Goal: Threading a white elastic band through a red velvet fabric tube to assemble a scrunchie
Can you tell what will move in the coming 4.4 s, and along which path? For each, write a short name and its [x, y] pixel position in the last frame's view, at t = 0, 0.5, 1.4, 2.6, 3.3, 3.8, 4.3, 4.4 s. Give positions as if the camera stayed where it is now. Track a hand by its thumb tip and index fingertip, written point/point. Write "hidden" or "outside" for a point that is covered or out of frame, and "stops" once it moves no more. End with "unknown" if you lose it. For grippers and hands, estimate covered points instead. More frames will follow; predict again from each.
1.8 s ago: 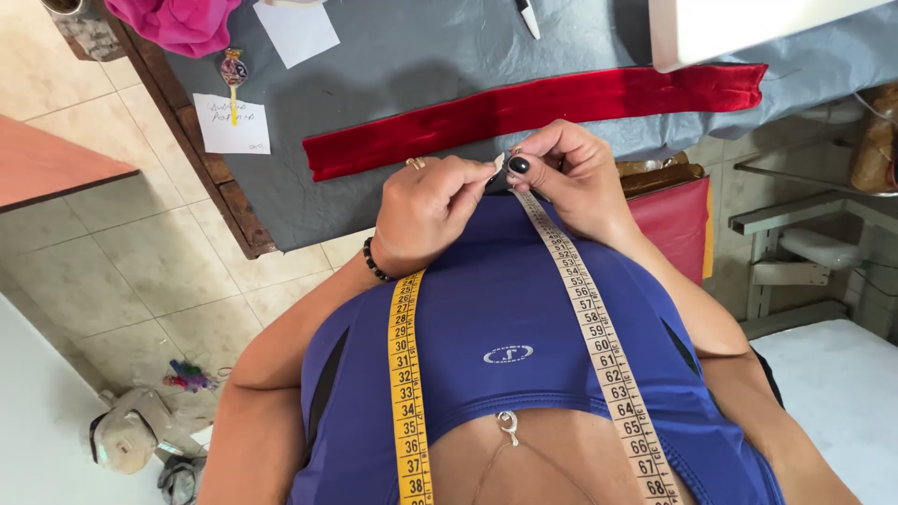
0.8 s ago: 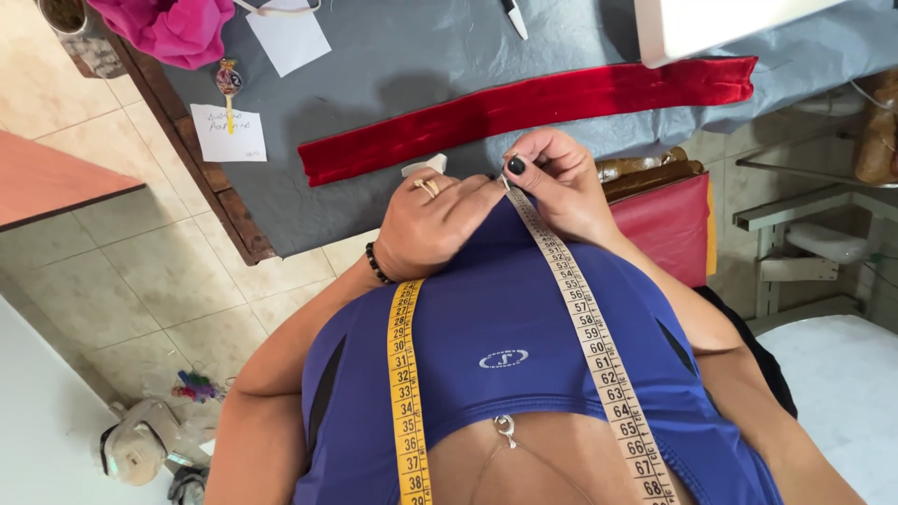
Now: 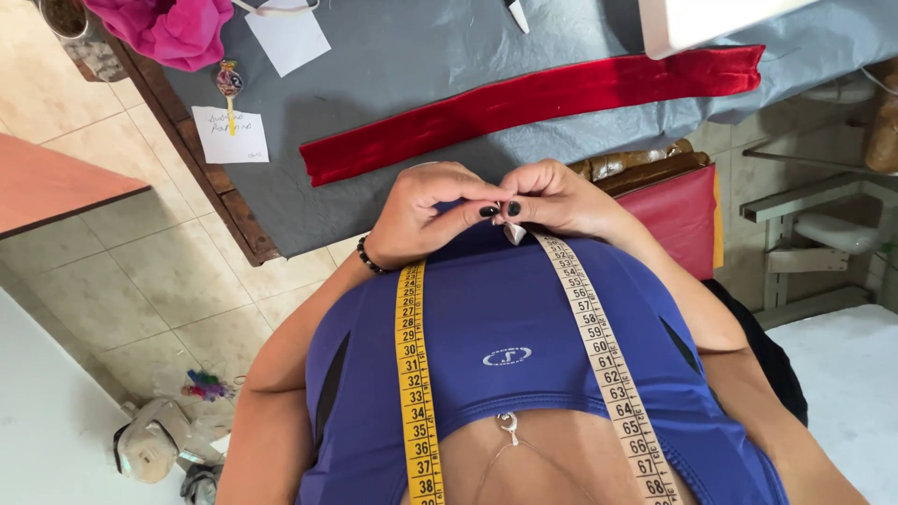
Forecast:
red velvet fabric tube: [530, 95] [530, 95] [530, 95] [530, 103] [484, 110] [494, 103] stops
white elastic band: [514, 231] [513, 222] [513, 221] [771, 80] [661, 154] hidden hidden hidden
left hand: [497, 209]/[509, 193] [486, 183]/[495, 191] [493, 179]/[503, 191] [480, 129]/[455, 107] [623, 123]/[629, 122] [618, 148]/[624, 134] [622, 153]/[627, 142] [621, 154]/[623, 144]
right hand: [498, 216]/[498, 225] [508, 202]/[495, 213] [502, 198]/[492, 206] [740, 65]/[757, 64] [722, 122]/[700, 88] [678, 144]/[668, 142] [683, 141]/[665, 145] [673, 144]/[657, 149]

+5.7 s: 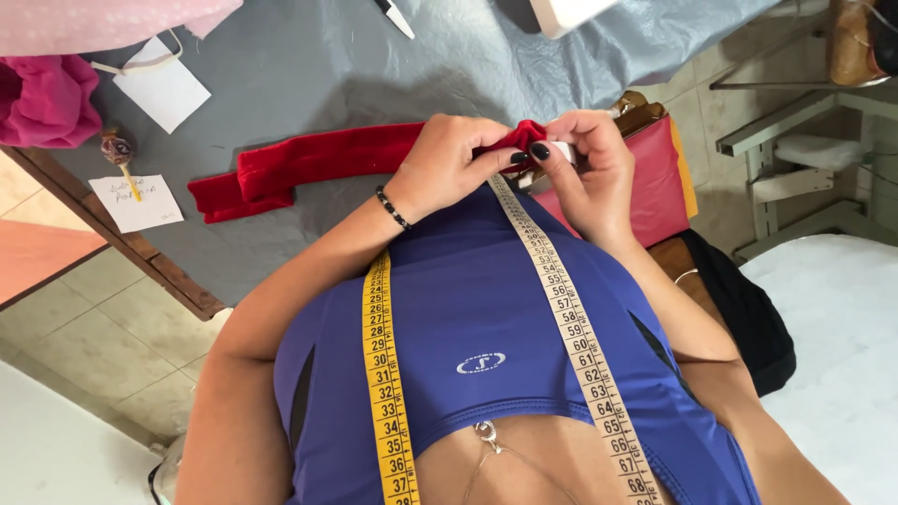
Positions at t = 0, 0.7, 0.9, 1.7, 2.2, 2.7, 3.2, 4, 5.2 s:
red velvet fabric tube: [362, 150] [364, 155] [362, 154] [344, 160] [345, 164] [347, 167] [346, 167] [346, 173] [356, 180]
left hand: [521, 150]/[493, 170] [502, 155]/[493, 162] [504, 162]/[502, 134] [460, 105]/[491, 109] [490, 183]/[490, 164] [492, 192]/[494, 183] [490, 184]/[479, 162] [484, 183]/[484, 172] [476, 197]/[478, 191]
right hand: [540, 143]/[553, 134] [559, 137]/[537, 87] [520, 151]/[523, 133] [524, 148]/[513, 142] [506, 174]/[509, 163] [506, 195]/[503, 188] [508, 183]/[504, 175] [501, 181]/[497, 174] [499, 195]/[499, 184]

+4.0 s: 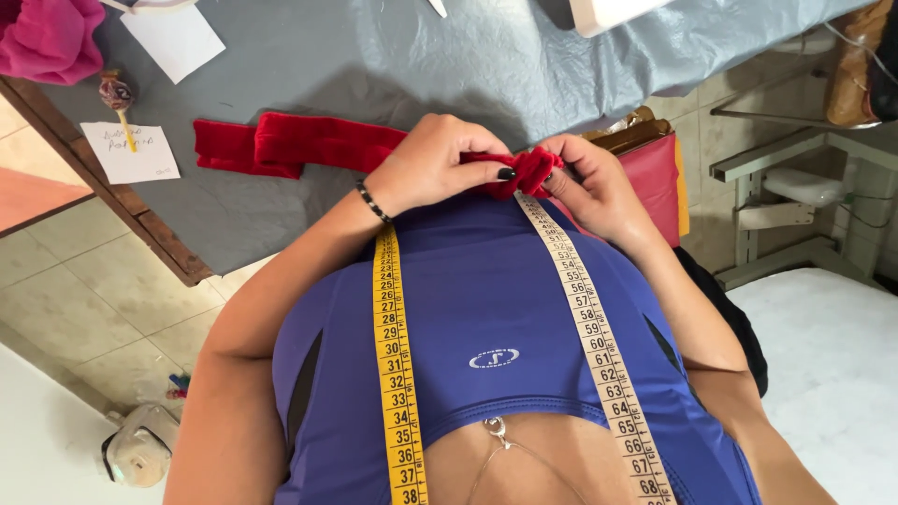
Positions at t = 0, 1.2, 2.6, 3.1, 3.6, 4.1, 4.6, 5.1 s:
left hand: [512, 173]/[513, 162] [500, 187]/[502, 181] [490, 169]/[478, 156] [475, 175]/[477, 158] [484, 179]/[492, 164] [484, 191]/[489, 170] [477, 200]/[470, 170] [486, 198]/[489, 182]
right hand: [531, 172]/[526, 165] [524, 187]/[525, 176] [488, 168]/[487, 146] [521, 163]/[521, 157] [503, 176]/[504, 174] [505, 184]/[504, 178] [522, 181]/[515, 173] [507, 193]/[506, 180]

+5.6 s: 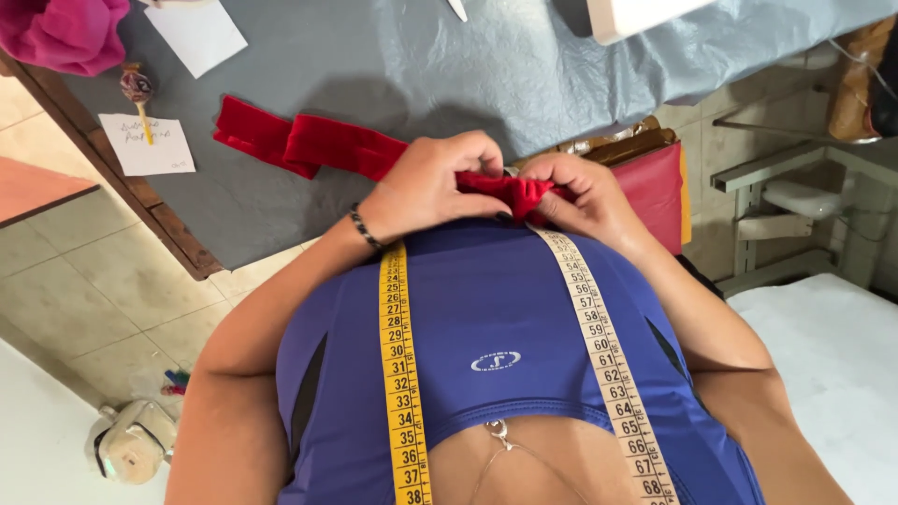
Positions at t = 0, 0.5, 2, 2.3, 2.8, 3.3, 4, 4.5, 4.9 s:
red velvet fabric tube: [383, 157] [383, 162] [367, 151] [361, 142] [371, 141] [362, 149] [376, 144] stops
white elastic band: hidden hidden [627, 81] [627, 81] [626, 86] [638, 66] [657, 29] [655, 32] [640, 32]
left hand: [507, 214]/[498, 172] [501, 193]/[496, 193] [468, 120]/[450, 139] [465, 129]/[467, 126] [487, 108]/[477, 128] [477, 121]/[472, 143] [497, 132]/[499, 89] [494, 114]/[493, 102] [483, 121]/[484, 112]
right hand: [522, 200]/[519, 191] [514, 197]/[516, 186] [489, 108]/[475, 61] [491, 98]/[493, 104] [498, 119]/[505, 99] [502, 108]/[496, 107] [512, 93]/[519, 100] [511, 102]/[509, 92] [504, 107]/[500, 100]

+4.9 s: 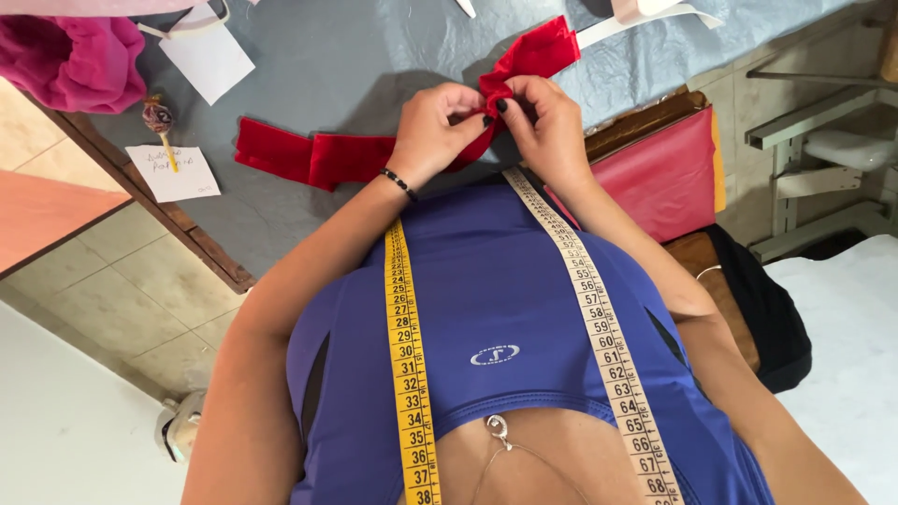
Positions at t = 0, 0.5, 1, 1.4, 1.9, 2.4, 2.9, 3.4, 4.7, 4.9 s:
red velvet fabric tube: [382, 154] [378, 155] [377, 156] [369, 155] [375, 155] [370, 156] [376, 156] [367, 158] [421, 140] [420, 139]
white elastic band: [638, 18] [632, 23] [634, 26] [635, 28] [631, 27] [629, 22] [620, 26] [612, 27] [606, 80] [609, 71]
left hand: [486, 118]/[486, 108] [474, 126]/[478, 123] [480, 113]/[478, 115] [472, 115]/[489, 122] [474, 119]/[479, 114] [471, 103]/[476, 106] [474, 125]/[471, 115] [456, 126]/[446, 138] [416, 139]/[409, 144] [416, 140]/[406, 145]
right hand: [505, 102]/[501, 95] [502, 97]/[500, 98] [494, 107]/[500, 105] [502, 105]/[504, 101] [495, 110]/[494, 109] [495, 114]/[494, 105] [494, 111]/[496, 108] [507, 96]/[492, 83] [645, 78]/[656, 77] [650, 86]/[662, 64]

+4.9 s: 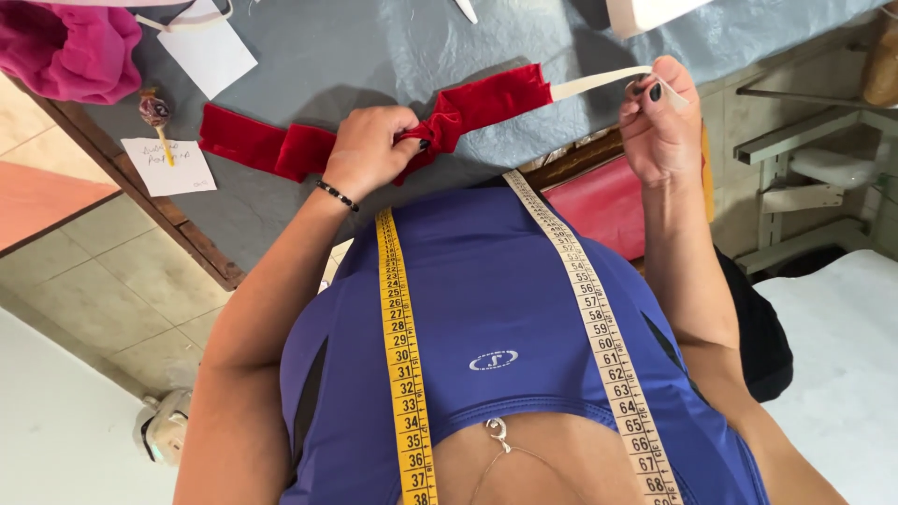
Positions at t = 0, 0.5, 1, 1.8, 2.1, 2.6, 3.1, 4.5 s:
red velvet fabric tube: [418, 139] [355, 149] [356, 142] [363, 154] [369, 159] [452, 144] [458, 150] [421, 117]
white elastic band: [608, 77] [526, 128] [506, 134] [501, 135] [511, 147] [526, 167] hidden hidden
left hand: [414, 140]/[404, 145] [434, 146]/[430, 164] [437, 142]/[434, 157] [459, 143]/[454, 147] [470, 150]/[467, 149] [455, 146]/[448, 143] [442, 163]/[437, 142] [533, 126]/[534, 120]
right hand: [647, 93]/[658, 72] [506, 145]/[499, 91] [502, 159]/[492, 139] [478, 151]/[474, 141] [487, 152]/[491, 141] [519, 138]/[519, 138] [557, 129]/[557, 125] [559, 126]/[563, 125]

